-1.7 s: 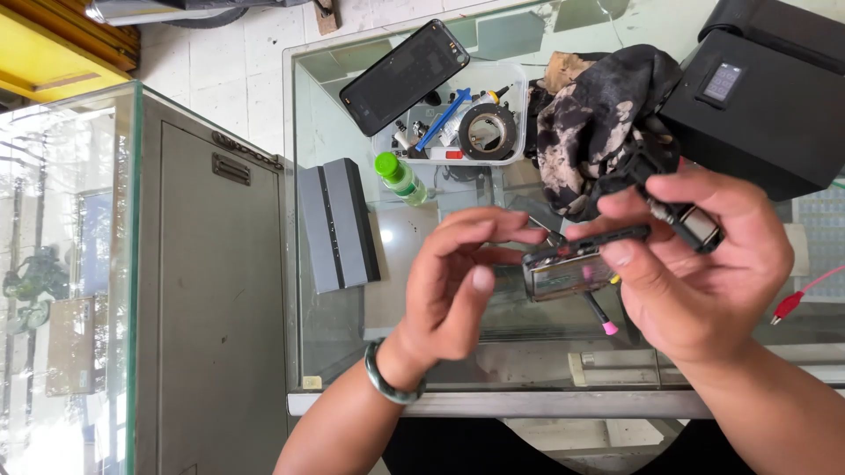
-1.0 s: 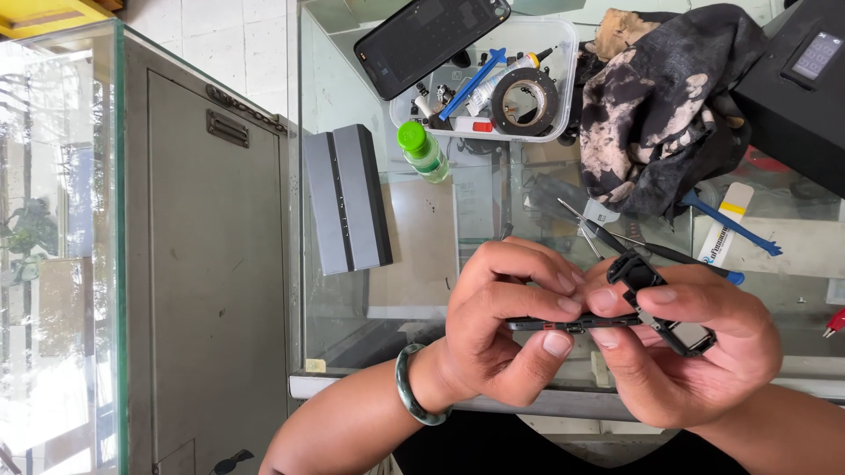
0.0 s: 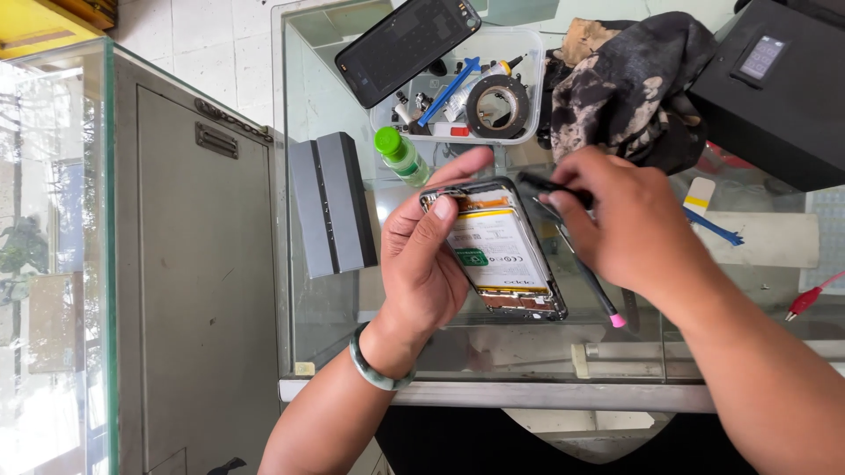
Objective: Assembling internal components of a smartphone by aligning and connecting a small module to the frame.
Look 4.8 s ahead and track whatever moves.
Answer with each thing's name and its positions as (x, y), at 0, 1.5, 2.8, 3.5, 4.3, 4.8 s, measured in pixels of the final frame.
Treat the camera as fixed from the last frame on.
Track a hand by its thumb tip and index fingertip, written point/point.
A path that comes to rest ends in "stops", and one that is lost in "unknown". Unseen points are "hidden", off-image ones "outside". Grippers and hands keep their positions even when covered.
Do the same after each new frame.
opened smartphone with exposed battery: (496, 251) (534, 282) (543, 290) (552, 290) (545, 289) (546, 301)
small black speaker module: (552, 189) (528, 173) stops
left hand: (448, 202)/(479, 176) (522, 327)/(513, 279) (531, 337)/(525, 288) (521, 348)/(537, 291) (523, 298)/(538, 270) (537, 309)/(543, 287)
right hand: (554, 196)/(559, 189) (549, 309)/(563, 282) (552, 321)/(563, 296) (566, 320)/(582, 307) (567, 289)/(572, 277) (560, 304)/(573, 290)

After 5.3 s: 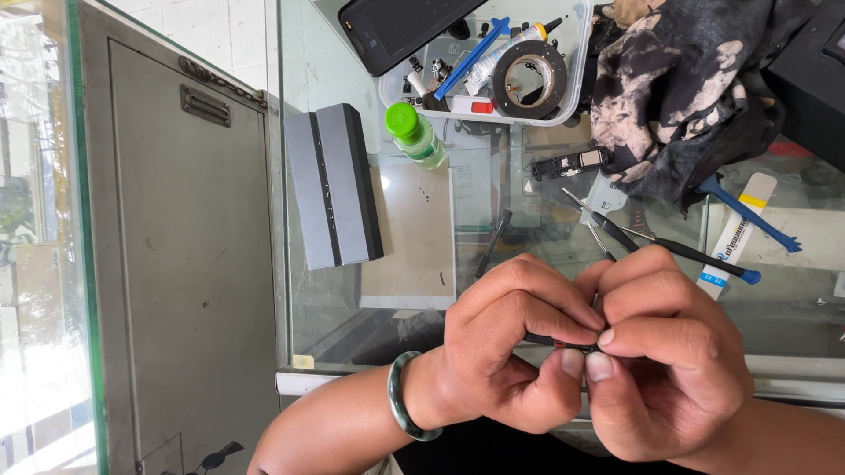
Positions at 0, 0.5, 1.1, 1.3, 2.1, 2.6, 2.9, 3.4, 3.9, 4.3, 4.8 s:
opened smartphone with exposed battery: (585, 346) (582, 342) (586, 344) (587, 333) (604, 199) (503, 251) (510, 267) (547, 267) (554, 268) (551, 266) (546, 271)
left hand: (573, 345)/(588, 336) (572, 346)/(580, 332) (573, 349)/(584, 335) (576, 334)/(584, 320) (484, 187)/(529, 140) (536, 362)/(546, 191) (459, 333)/(503, 149) (492, 287)/(600, 246) (499, 279)/(607, 257) (502, 267)/(606, 256) (494, 288)/(601, 277)
right hand: (600, 352)/(613, 342) (587, 345)/(610, 336) (603, 351)/(614, 335) (601, 338)/(613, 323) (717, 177)/(723, 150) (604, 309)/(618, 244) (596, 375)/(629, 355) (593, 369)/(614, 345) (596, 371)/(606, 350) (589, 358)/(610, 347) (587, 365)/(607, 353)

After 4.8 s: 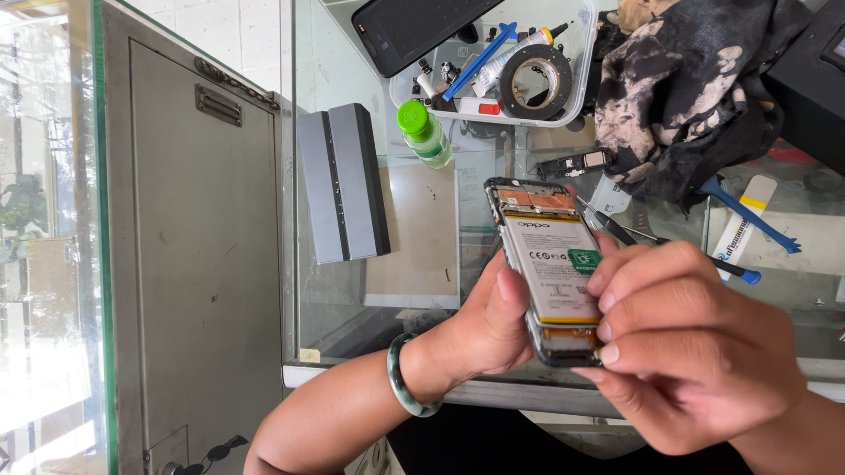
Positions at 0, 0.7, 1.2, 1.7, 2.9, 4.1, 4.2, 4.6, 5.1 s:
opened smartphone with exposed battery: (552, 269) (478, 307) (450, 329) (462, 306) (486, 281) (501, 270) (501, 269) (560, 272) (566, 276)
left hand: (501, 284)/(606, 276) (489, 422)/(513, 200) (473, 378)/(476, 171) (422, 249)/(419, 156) (489, 407)/(469, 159) (472, 353)/(534, 200) (473, 346)/(545, 216) (492, 281)/(617, 253) (497, 278)/(613, 244)
right hand: (591, 362)/(611, 350) (620, 395)/(619, 386) (610, 384)/(598, 376) (592, 358)/(582, 363) (609, 375)/(594, 351) (608, 372)/(594, 349) (608, 370)/(596, 349) (593, 378)/(607, 346) (595, 380)/(608, 352)

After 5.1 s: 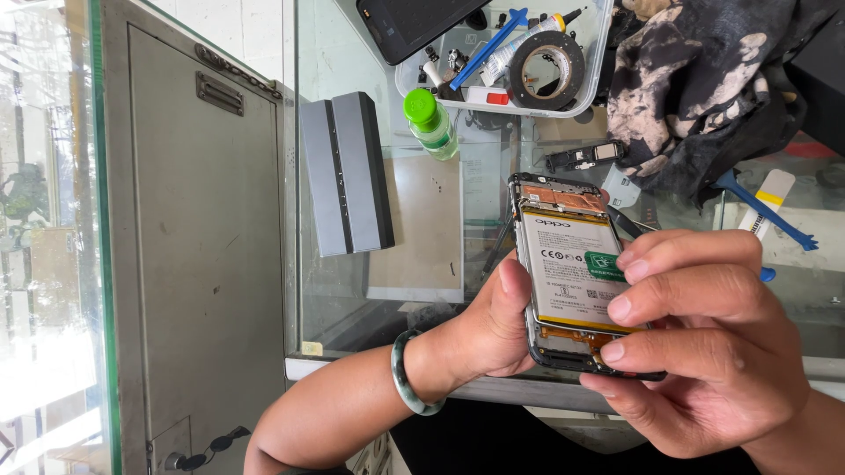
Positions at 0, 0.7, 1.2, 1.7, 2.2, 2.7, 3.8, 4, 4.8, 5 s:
left hand: (504, 273)/(624, 239) (507, 266)/(630, 246) (507, 266)/(630, 249) (508, 266)/(629, 252) (508, 267)/(630, 250) (513, 274)/(624, 253) (513, 272)/(627, 246) (519, 276)/(626, 247) (535, 271)/(624, 250) (533, 268)/(629, 262)
right hand: (605, 379)/(620, 351) (602, 373)/(617, 345) (604, 375)/(614, 354) (604, 373)/(613, 354) (602, 373)/(631, 361) (636, 375)/(633, 346) (648, 362)/(621, 344) (653, 358)/(622, 352) (659, 352)/(618, 363) (663, 348)/(620, 362)

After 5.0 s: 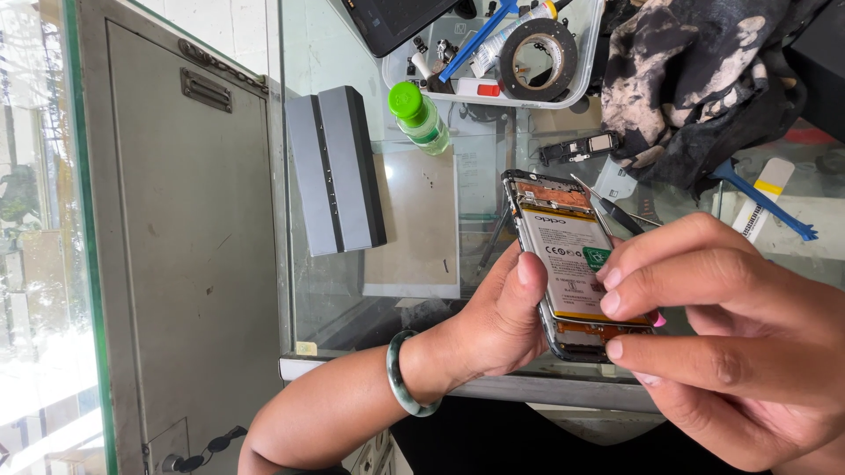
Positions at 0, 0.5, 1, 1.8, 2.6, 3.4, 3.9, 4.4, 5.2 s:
opened smartphone with exposed battery: (570, 264) (564, 257) (529, 234) (530, 245) (520, 246) (531, 239) (534, 245) (546, 246) (636, 291)
left hand: (524, 265)/(624, 257) (523, 256)/(615, 251) (487, 244)/(558, 200) (465, 269)/(554, 195) (472, 285)/(556, 198) (488, 264)/(563, 199) (484, 272)/(592, 209) (485, 271)/(606, 207) (615, 347)/(562, 291)
right hand: (657, 347)/(613, 362) (613, 357)/(612, 360) (593, 283)/(587, 289) (590, 325)/(608, 303) (599, 340)/(590, 311) (633, 317)/(592, 291) (598, 342)/(600, 308) (595, 349)/(610, 305) (720, 219)/(705, 132)

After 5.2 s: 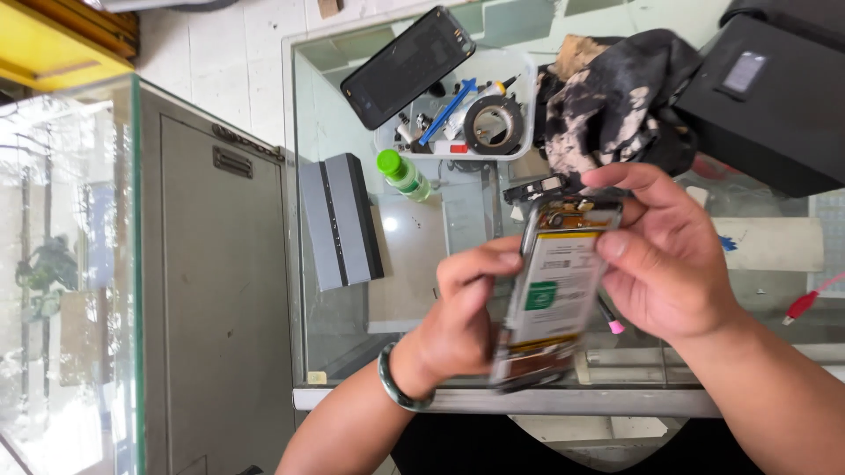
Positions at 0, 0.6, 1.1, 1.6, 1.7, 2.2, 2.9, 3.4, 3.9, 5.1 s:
opened smartphone with exposed battery: (554, 290) (727, 261) outside outside outside outside outside outside outside outside
left hand: (553, 340)/(484, 279) (730, 220)/(717, 144) unknown
right hand: (608, 239)/(591, 181) (770, 162)/(734, 94) outside outside outside outside outside outside outside outside

